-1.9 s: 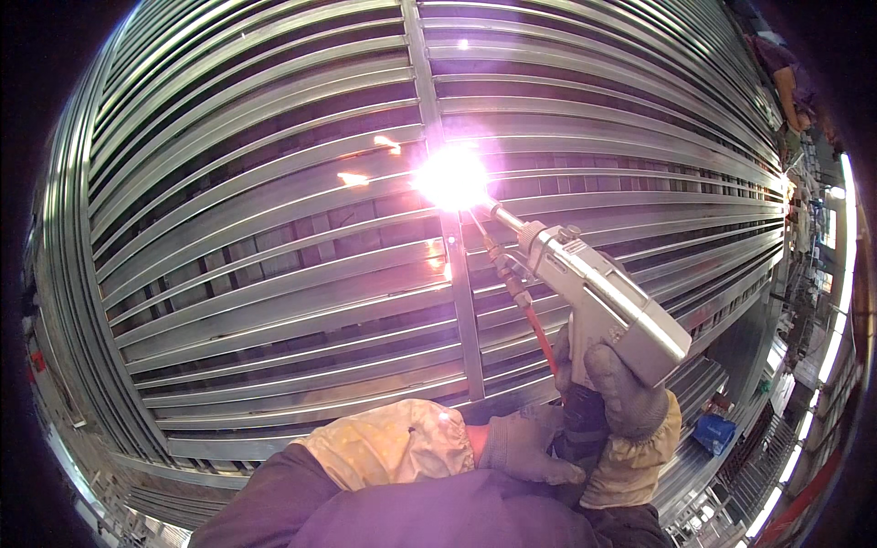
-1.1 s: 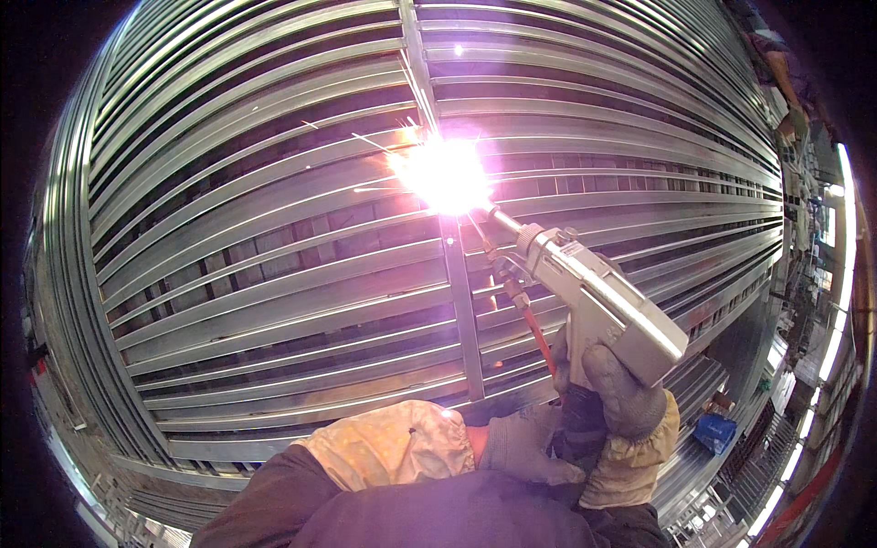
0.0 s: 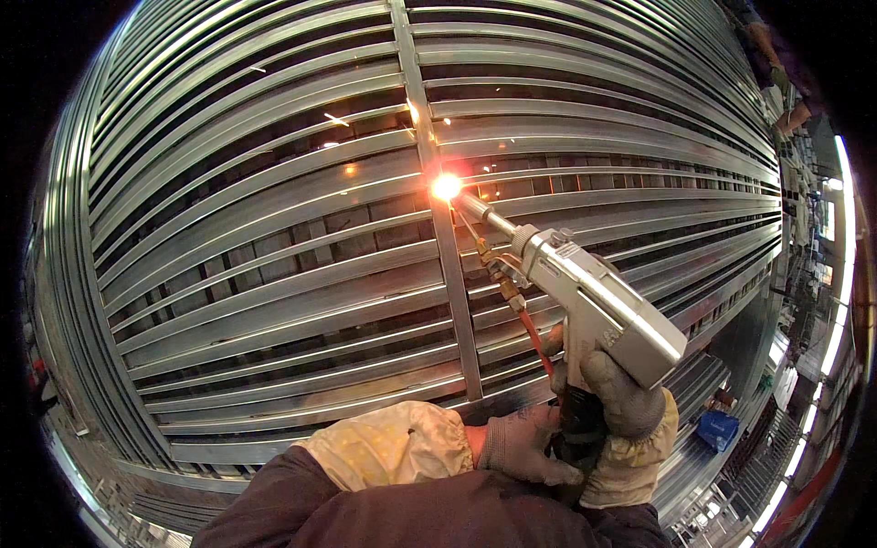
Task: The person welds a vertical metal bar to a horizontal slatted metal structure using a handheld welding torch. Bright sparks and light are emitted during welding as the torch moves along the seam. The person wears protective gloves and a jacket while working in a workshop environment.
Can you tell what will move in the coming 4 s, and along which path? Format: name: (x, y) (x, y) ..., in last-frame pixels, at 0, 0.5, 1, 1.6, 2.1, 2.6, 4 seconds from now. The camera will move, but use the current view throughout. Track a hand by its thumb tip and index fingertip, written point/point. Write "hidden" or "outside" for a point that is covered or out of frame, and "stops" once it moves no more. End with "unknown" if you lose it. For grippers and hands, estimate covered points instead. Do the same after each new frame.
silver handheld laser welding torch: (595, 299) (605, 328) (585, 312) (583, 309) (580, 312) (578, 316) (574, 339)
left hand: (575, 469)/(586, 428) (568, 490)/(593, 447) (576, 475)/(577, 442) (565, 479)/(577, 451) (566, 481)/(581, 442) (566, 483)/(578, 450) (559, 495)/(587, 453)
right hand: (580, 361)/(584, 324) (588, 395)/(597, 343) (573, 372)/(574, 320) (573, 366)/(575, 330) (578, 365)/(576, 327) (571, 371)/(573, 331) (565, 400)/(568, 354)

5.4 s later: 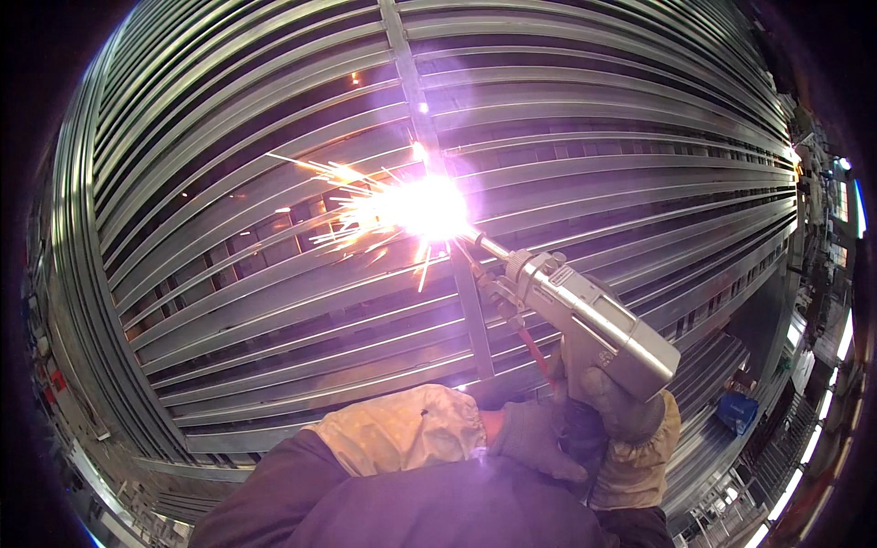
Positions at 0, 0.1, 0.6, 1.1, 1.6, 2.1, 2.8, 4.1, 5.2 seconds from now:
silver handheld laser welding torch: (588, 315) (587, 316) (587, 321) (585, 327) (584, 332) (583, 334) (602, 334) (601, 295) (594, 288)
left hand: (576, 476)/(591, 445) (576, 476)/(589, 447) (577, 477)/(585, 455) (572, 479)/(581, 456) (566, 483)/(569, 464) (564, 481)/(562, 462) (571, 492)/(607, 449) (565, 484)/(588, 435) (570, 476)/(583, 442)
right hand: (584, 376)/(579, 320) (585, 376)/(581, 324) (600, 388)/(611, 365) (605, 394)/(615, 384) (603, 393)/(612, 388) (593, 396)/(605, 377) (585, 404)/(599, 356) (578, 362)/(593, 306) (583, 344)/(583, 295)

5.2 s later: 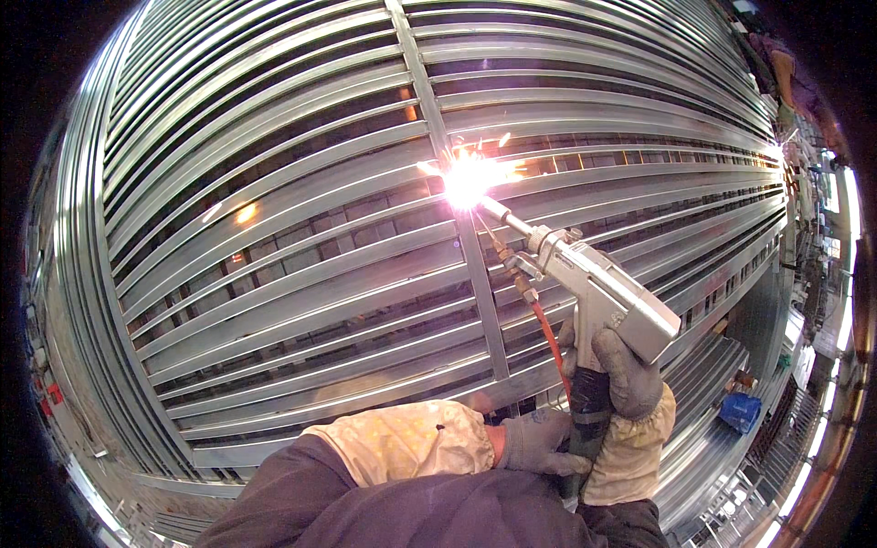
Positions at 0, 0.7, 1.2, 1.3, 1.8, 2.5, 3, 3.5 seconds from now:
left hand: (586, 469)/(595, 438) (580, 471)/(593, 436) (583, 476)/(588, 443) (584, 475)/(589, 442) (581, 477)/(591, 443) (580, 470)/(593, 434) (583, 464)/(590, 432) (586, 468)/(578, 450)
right hand: (593, 335)/(589, 293) (595, 337)/(590, 293) (595, 345)/(590, 301) (596, 345)/(588, 306) (590, 355)/(585, 313) (600, 336)/(584, 299) (606, 330)/(583, 301) (605, 327)/(588, 300)

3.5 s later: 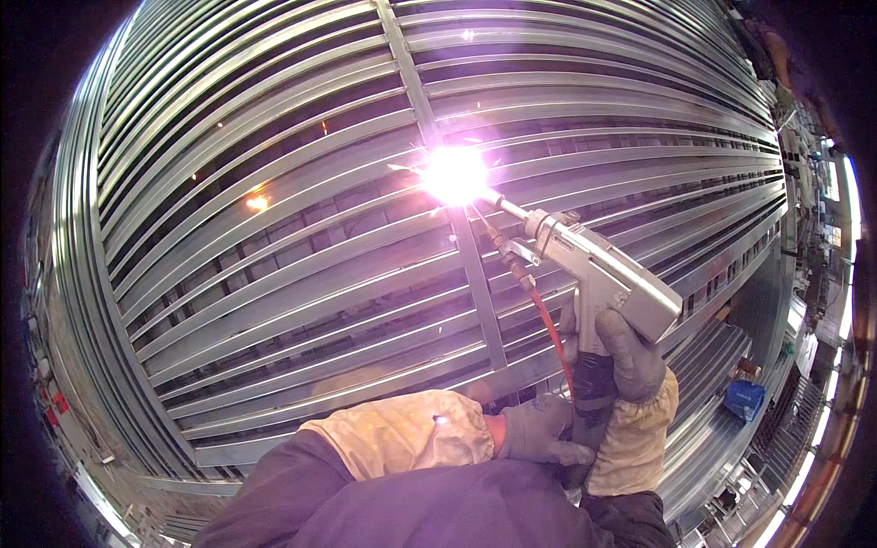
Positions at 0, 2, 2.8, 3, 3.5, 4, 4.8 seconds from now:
silver handheld laser welding torch: (598, 270) (595, 284) (593, 287) (592, 287) (610, 297) (601, 274) (597, 277)
left hand: (587, 459)/(579, 440) (585, 467)/(586, 441) (584, 467)/(585, 439) (582, 470)/(584, 439) (578, 477)/(586, 445) (585, 458)/(597, 420) (585, 460)/(583, 441)
right hand: (602, 313)/(583, 285) (596, 332)/(580, 296) (599, 335)/(580, 292) (599, 334)/(581, 290) (605, 350)/(595, 301) (594, 322)/(585, 283) (589, 324)/(585, 281)

